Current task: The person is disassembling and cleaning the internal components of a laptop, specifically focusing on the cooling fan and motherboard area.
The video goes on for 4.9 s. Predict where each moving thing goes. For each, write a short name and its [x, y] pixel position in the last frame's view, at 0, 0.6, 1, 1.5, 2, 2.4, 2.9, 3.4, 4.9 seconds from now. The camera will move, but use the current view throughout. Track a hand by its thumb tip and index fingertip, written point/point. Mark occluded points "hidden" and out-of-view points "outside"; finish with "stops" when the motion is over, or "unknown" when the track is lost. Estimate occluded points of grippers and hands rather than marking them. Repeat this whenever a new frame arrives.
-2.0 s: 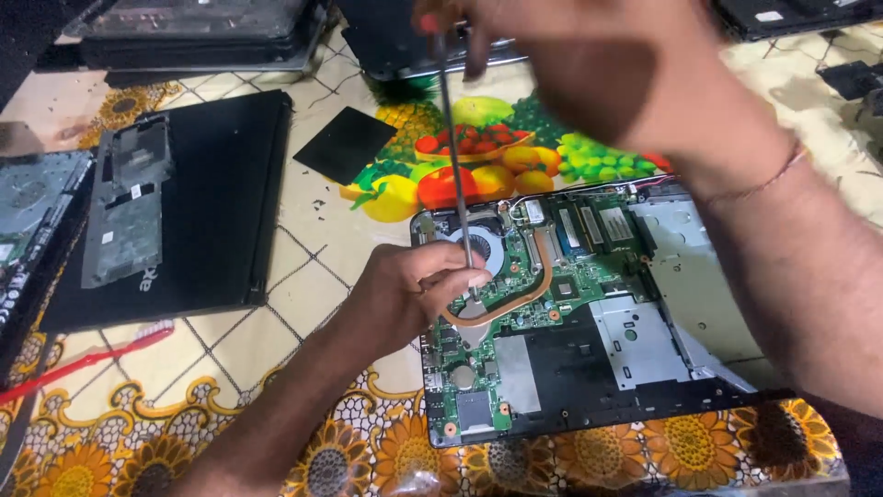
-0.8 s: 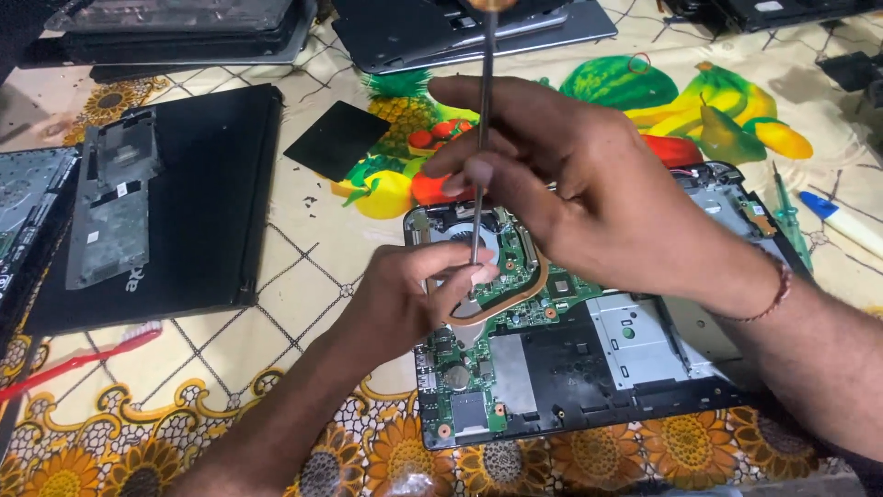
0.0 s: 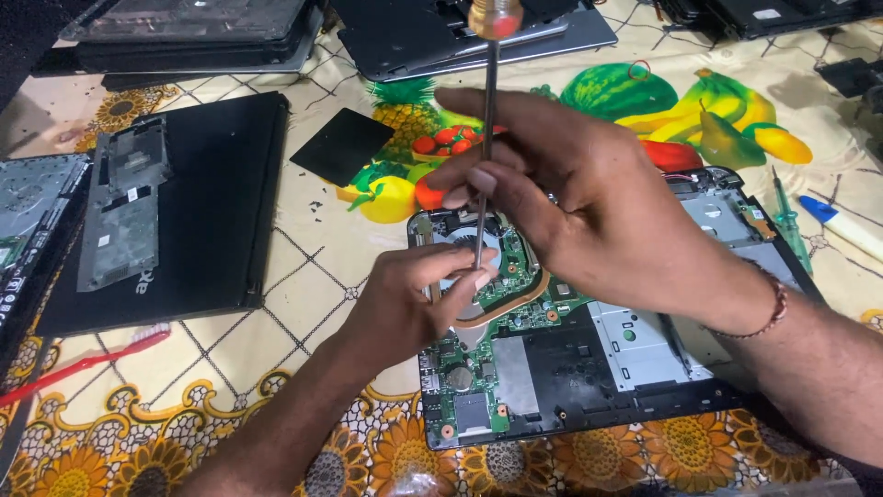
long screwdriver with red and amber handle: [488, 117] [490, 115] [497, 115] [546, 82] [556, 93] [520, 116] [511, 119] [517, 118] [506, 154]
left hand: [489, 280]/[483, 264] [485, 282]/[479, 272] [474, 308]/[472, 304] [480, 299]/[472, 300] [458, 283]/[465, 274] [478, 295]/[482, 285] [472, 290]/[489, 295] [469, 289]/[492, 286] [476, 339]/[461, 352]
right hand: [469, 180]/[457, 121] [466, 179]/[462, 148] [470, 179]/[464, 138] [530, 130]/[483, 50] [516, 146]/[526, 102] [487, 161]/[510, 129] [473, 170]/[514, 148] [472, 165]/[522, 158] [479, 193]/[472, 161]

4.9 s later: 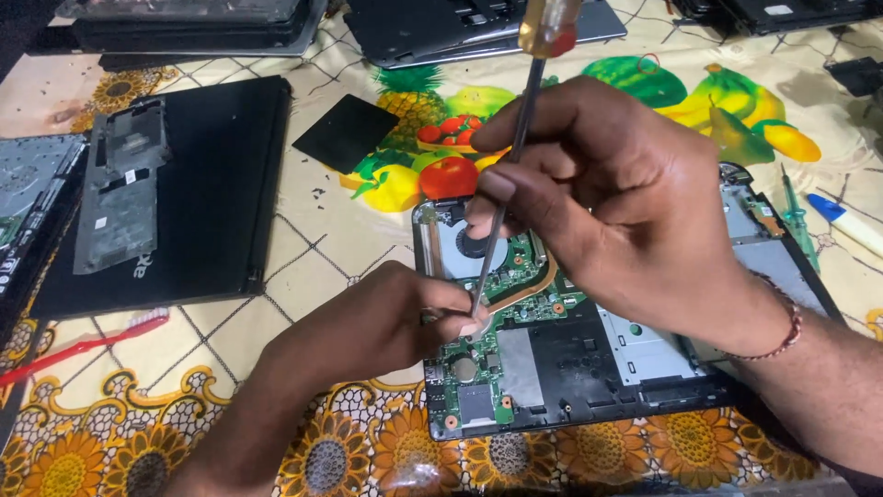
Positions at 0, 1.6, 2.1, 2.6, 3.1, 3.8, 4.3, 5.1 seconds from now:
long screwdriver with red and amber handle: [520, 138] [440, 148] [427, 142] [482, 147] [480, 148] [509, 146] [500, 144] [461, 149]
left hand: [481, 329]/[465, 342] [470, 314]/[487, 321] [476, 325]/[478, 320] [480, 320]/[485, 313] [483, 317]/[500, 296] [487, 311]/[489, 293] [484, 323]/[484, 294] [482, 339]/[488, 321]

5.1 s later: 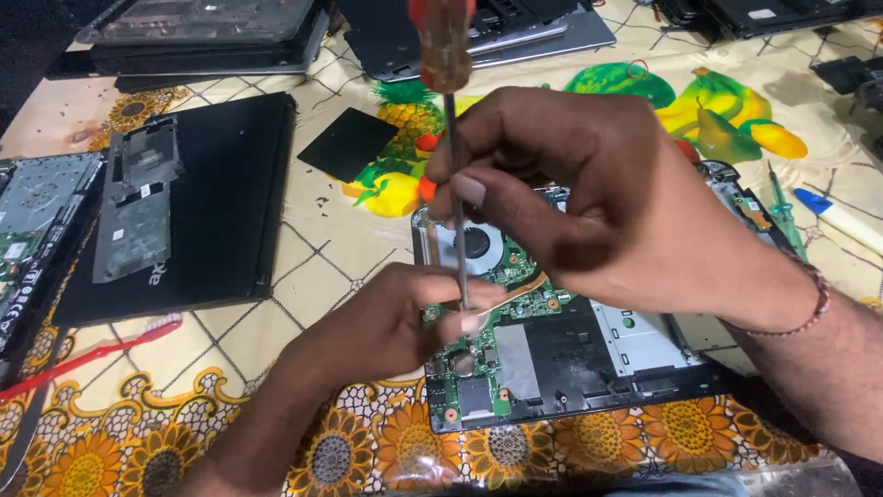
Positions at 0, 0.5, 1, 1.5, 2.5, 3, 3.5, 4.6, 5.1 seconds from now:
long screwdriver with red and amber handle: [453, 152] [479, 161] [492, 138] [442, 160] [467, 126] [489, 34] [356, 148] [400, 210] [398, 218]
copper heat pipe heatsink: [508, 297] [508, 297] [508, 297] [508, 297] [508, 297] [508, 297] [494, 299] [481, 293] [474, 266]
left hand: [480, 331]/[486, 316] [485, 322]/[484, 316] [477, 338]/[463, 345] [477, 325]/[487, 321] [474, 324]/[479, 311] [454, 284]/[464, 241] [356, 207]/[363, 185] [388, 254]/[377, 273] [379, 239]/[378, 234]
right hand: [451, 191]/[441, 184] [438, 214]/[439, 168] [474, 168]/[436, 119] [421, 204]/[416, 173] [454, 152]/[407, 107] [441, 63]/[430, 40] [513, 260]/[502, 264] [555, 273]/[512, 283] [515, 247]/[516, 261]

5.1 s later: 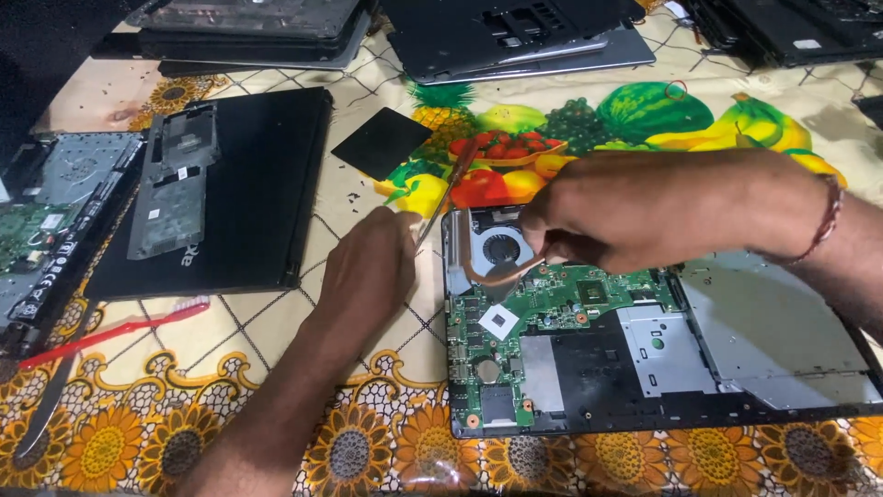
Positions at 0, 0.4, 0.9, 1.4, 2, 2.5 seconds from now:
long screwdriver with red and amber handle: [433, 221] [419, 242] stops
copper heat pipe heatsink: [510, 275] [497, 215] [453, 177] [382, 196] [368, 210] [378, 209]
left hand: [413, 240]/[410, 235] [339, 190]/[352, 158] [316, 166]/[315, 141] [283, 155]/[278, 128] [302, 158]/[294, 136] [320, 172]/[319, 147]
right hand: [557, 259]/[554, 273] [548, 201]/[550, 215] [477, 173]/[481, 176] [405, 189]/[410, 192] [391, 204]/[400, 209] [484, 190]/[473, 191]

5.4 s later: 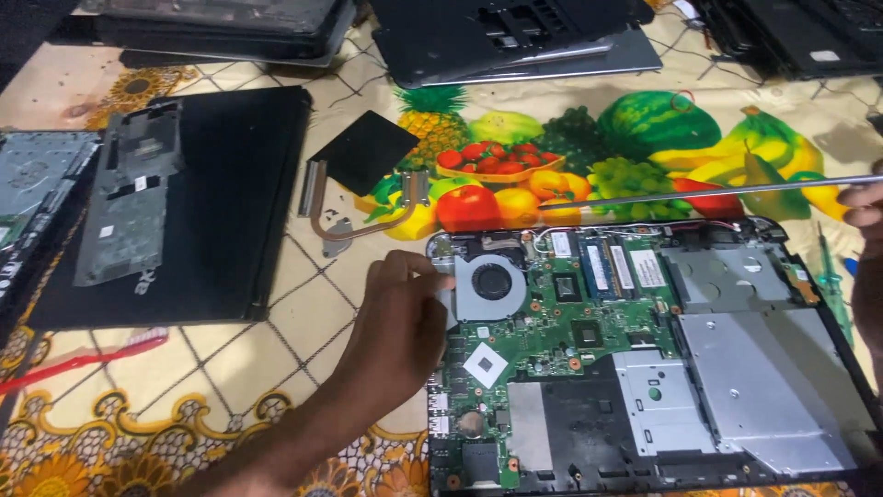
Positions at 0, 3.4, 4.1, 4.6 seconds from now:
long screwdriver with red and amber handle: hidden [568, 130] [591, 134] [580, 137]
left hand: [431, 298]/[454, 285] [533, 302]/[537, 300] [541, 306]/[528, 302] [542, 288]/[561, 272]

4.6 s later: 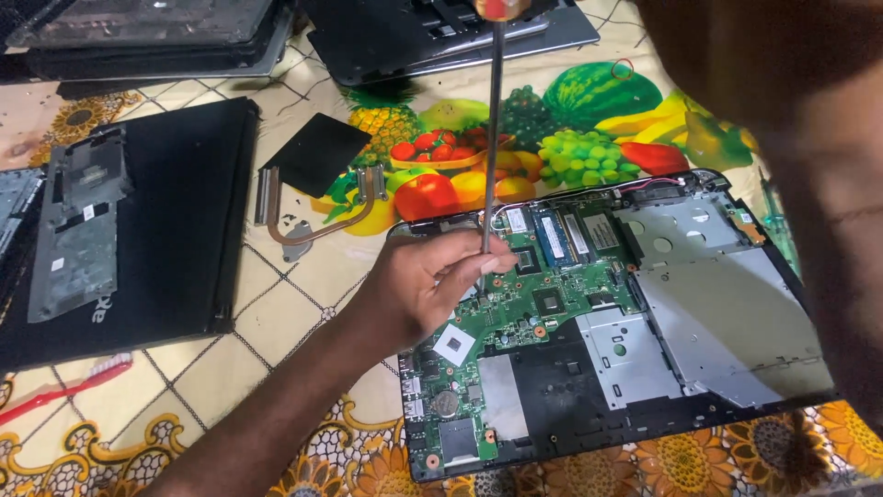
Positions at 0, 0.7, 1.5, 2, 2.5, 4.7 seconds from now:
long screwdriver with red and amber handle: [495, 110] [521, 125] [575, 155] [574, 145] [571, 146] hidden
left hand: [489, 266]/[510, 248] [489, 277]/[511, 258] [512, 291]/[506, 285] [478, 279]/[502, 254] [489, 287]/[498, 277] [449, 306]/[446, 251]
right hand: [558, 41]/[601, 26] [512, 189]/[496, 175] [511, 195]/[518, 199] [535, 186]/[508, 193] [520, 204]/[466, 140] unknown

